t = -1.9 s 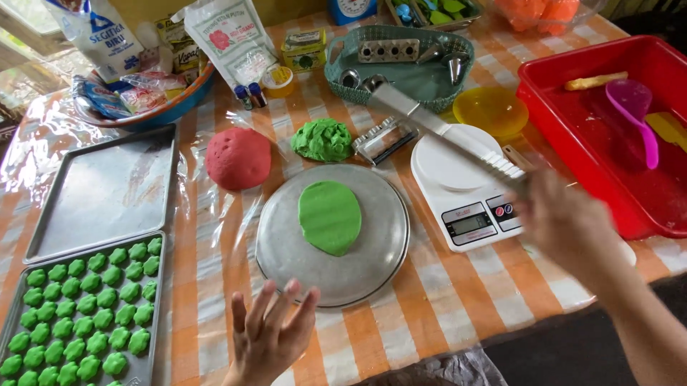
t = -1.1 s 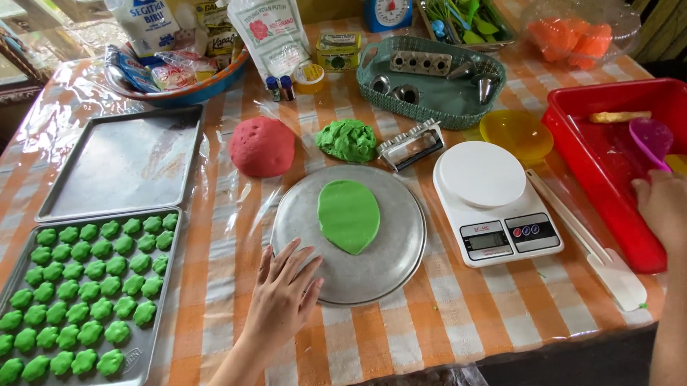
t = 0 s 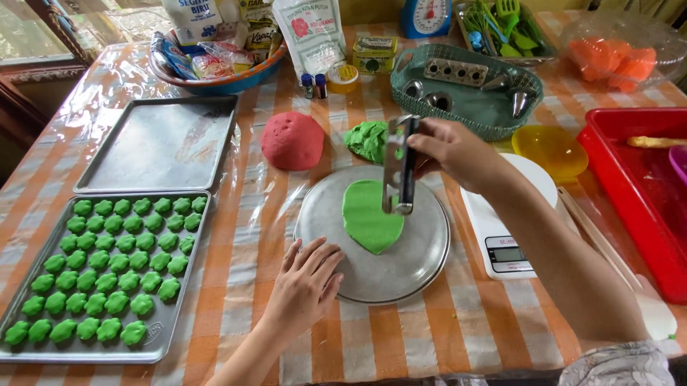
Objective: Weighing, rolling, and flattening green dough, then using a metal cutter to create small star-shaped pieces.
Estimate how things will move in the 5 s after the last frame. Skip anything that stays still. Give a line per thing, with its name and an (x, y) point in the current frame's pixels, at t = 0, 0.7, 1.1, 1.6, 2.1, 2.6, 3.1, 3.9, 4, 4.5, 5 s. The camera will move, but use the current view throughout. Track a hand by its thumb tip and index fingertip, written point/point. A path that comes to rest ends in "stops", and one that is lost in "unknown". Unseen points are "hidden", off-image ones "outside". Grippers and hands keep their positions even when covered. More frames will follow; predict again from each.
metal cutter with black handle: (399, 165) (375, 204) (376, 205) (375, 206) (379, 195) (379, 193) (372, 206) (373, 206) (373, 206) (378, 213) (377, 212)
left hand: (337, 274)/(342, 255) (340, 274)/(343, 254) (339, 273)/(343, 254) (337, 222)/(337, 197) (345, 238)/(330, 208) (344, 238)/(331, 209) (345, 240)/(332, 210) (344, 239)/(333, 209) (344, 239)/(333, 210) (383, 161)/(386, 138) (380, 155)/(390, 143)
right hand: (411, 144)/(403, 141) (368, 178)/(370, 183) (370, 179)/(377, 181) (363, 172)/(361, 165) (373, 167)/(367, 146) (380, 164)/(373, 146) (369, 184)/(362, 160) (368, 185)/(363, 162) (368, 186)/(363, 162) (404, 163)/(396, 160) (384, 222)/(382, 221)

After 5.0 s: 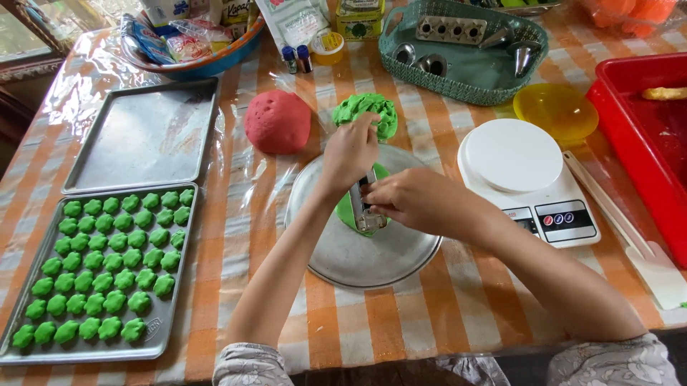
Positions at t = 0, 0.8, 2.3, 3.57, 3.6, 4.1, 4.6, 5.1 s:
green dough scrap strip: hidden hidden hidden (386, 178) (386, 178) (443, 106) (389, 66) hidden
left hand: (367, 133)/(378, 119) (369, 148)/(381, 135) (364, 151)/(381, 138) (368, 151)/(380, 131) (368, 149)/(381, 130) (359, 157)/(381, 129) (359, 143)/(364, 116) (366, 150)/(360, 114)
right hand: (371, 207)/(370, 206) (386, 166)/(378, 163) (394, 229)/(372, 173) (381, 191)/(381, 169) (383, 187)/(380, 170) (449, 94)/(443, 49) outside/(379, 24) (361, 115)/(368, 107)

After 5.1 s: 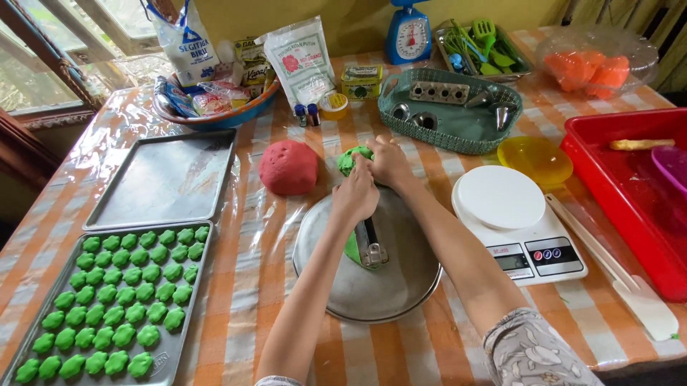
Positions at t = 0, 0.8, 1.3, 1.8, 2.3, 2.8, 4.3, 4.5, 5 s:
flattened green dough sheet: (352, 248) (352, 248) (352, 248) (349, 227) (359, 240) (428, 327) hidden hidden hidden
left hand: (366, 186)/(360, 156) (354, 144)/(371, 163) (339, 215)/(344, 205) (337, 220)/(337, 216) (363, 264)/(353, 230) (416, 351)/(414, 335) (369, 175)/(380, 162) (369, 176)/(383, 164) (364, 176)/(364, 145)
right hand: (361, 158)/(368, 152) (372, 222)/(358, 205) (386, 223)/(353, 200) (378, 222)/(354, 197) (374, 225)/(353, 200) (372, 226)/(352, 200) (394, 255)/(397, 272) (390, 260)/(390, 273) (404, 139)/(402, 137)

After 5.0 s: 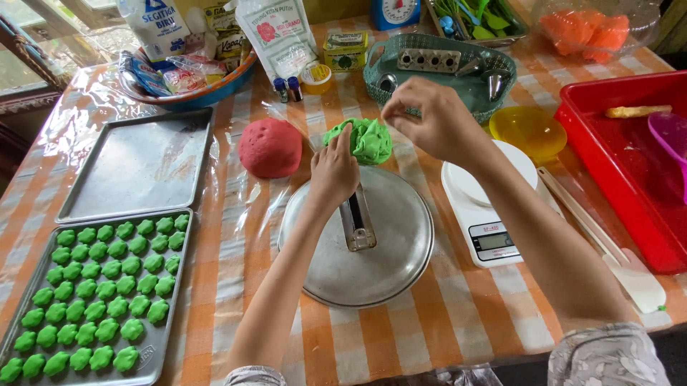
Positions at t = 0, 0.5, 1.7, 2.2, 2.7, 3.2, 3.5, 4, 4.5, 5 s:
metal cutter with black handle: (356, 214) (355, 215) (352, 209) (362, 173) (375, 176) (373, 185) (366, 194) (361, 203) (364, 206) (366, 206)
green star-shaped dough piece: hidden hidden hidden (332, 174) (338, 175) (323, 181) (188, 264) (173, 295) (161, 318) (152, 336)
green star-shaped dough piece: hidden hidden hidden hidden (378, 221) (355, 251) (355, 251) (355, 251) (355, 251) (358, 256)
left hand: (349, 160)/(348, 127) (352, 159)/(348, 128) (323, 204)/(319, 188) (328, 206)/(319, 187) (316, 183)/(322, 181) (327, 183)/(335, 174) (193, 271)/(199, 241) (144, 342)/(148, 333) (146, 336)/(147, 333) (335, 259)/(370, 245)
right hand: (389, 122)/(386, 120) (371, 168)/(365, 172) (354, 201)/(337, 192) (357, 168)/(351, 158) (368, 163)/(361, 157) (364, 176)/(359, 169) (368, 193)/(353, 182) (364, 205)/(344, 190) (376, 211)/(345, 194) (368, 208)/(353, 193)

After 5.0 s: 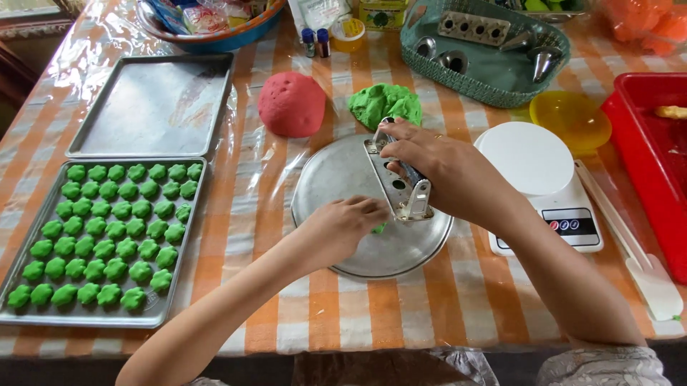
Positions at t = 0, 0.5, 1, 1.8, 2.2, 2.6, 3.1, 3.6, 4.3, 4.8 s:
metal cutter with black handle: (397, 176) (402, 174) (399, 172) (397, 177) (379, 189) (376, 188) (371, 184) (371, 187) (379, 180) (374, 179)
green star-shaped dough piece: (378, 227) (364, 222) (132, 295) (150, 304) stops
left hand: (352, 227)/(390, 218) (353, 217)/(364, 224) (131, 305)/(131, 283) (149, 306)/(148, 290) (179, 276)/(177, 261) (293, 234)/(296, 220) (343, 225)/(369, 213) (346, 209)/(360, 208) (351, 198)/(373, 195) (364, 197)/(365, 208)
right hand: (399, 178)/(386, 160) (407, 176)/(391, 158) (402, 172)/(385, 158) (400, 179)/(385, 165) (388, 183)/(369, 175) (384, 182)/(363, 173) (365, 184)/(360, 171) (366, 182)/(359, 170) (368, 174)/(366, 162) (418, 171)/(389, 153)

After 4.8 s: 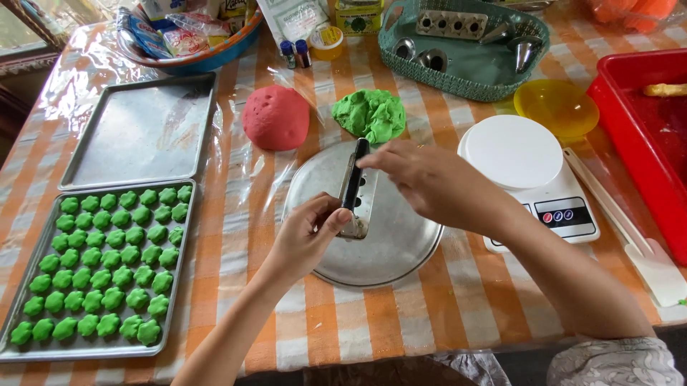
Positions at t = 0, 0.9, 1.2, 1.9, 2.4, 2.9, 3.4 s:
metal cutter with black handle: (357, 190) (365, 195) (368, 198) (359, 191) (360, 183) (345, 180) (333, 168)
green star-shaped dough piece: hidden hidden hidden hidden hidden (360, 204) (354, 249)
left hand: (348, 210)/(352, 220) (365, 227)/(357, 231) (369, 230)/(360, 234) (357, 220)/(349, 230) (340, 205)/(344, 221) (319, 192)/(328, 213) (304, 187)/(312, 204)
right hand: (399, 179)/(368, 164) (388, 219)/(387, 221) (389, 223)/(396, 224) (384, 211)/(381, 214) (381, 210)/(372, 208) (392, 188)/(383, 192) (370, 200)/(358, 200)

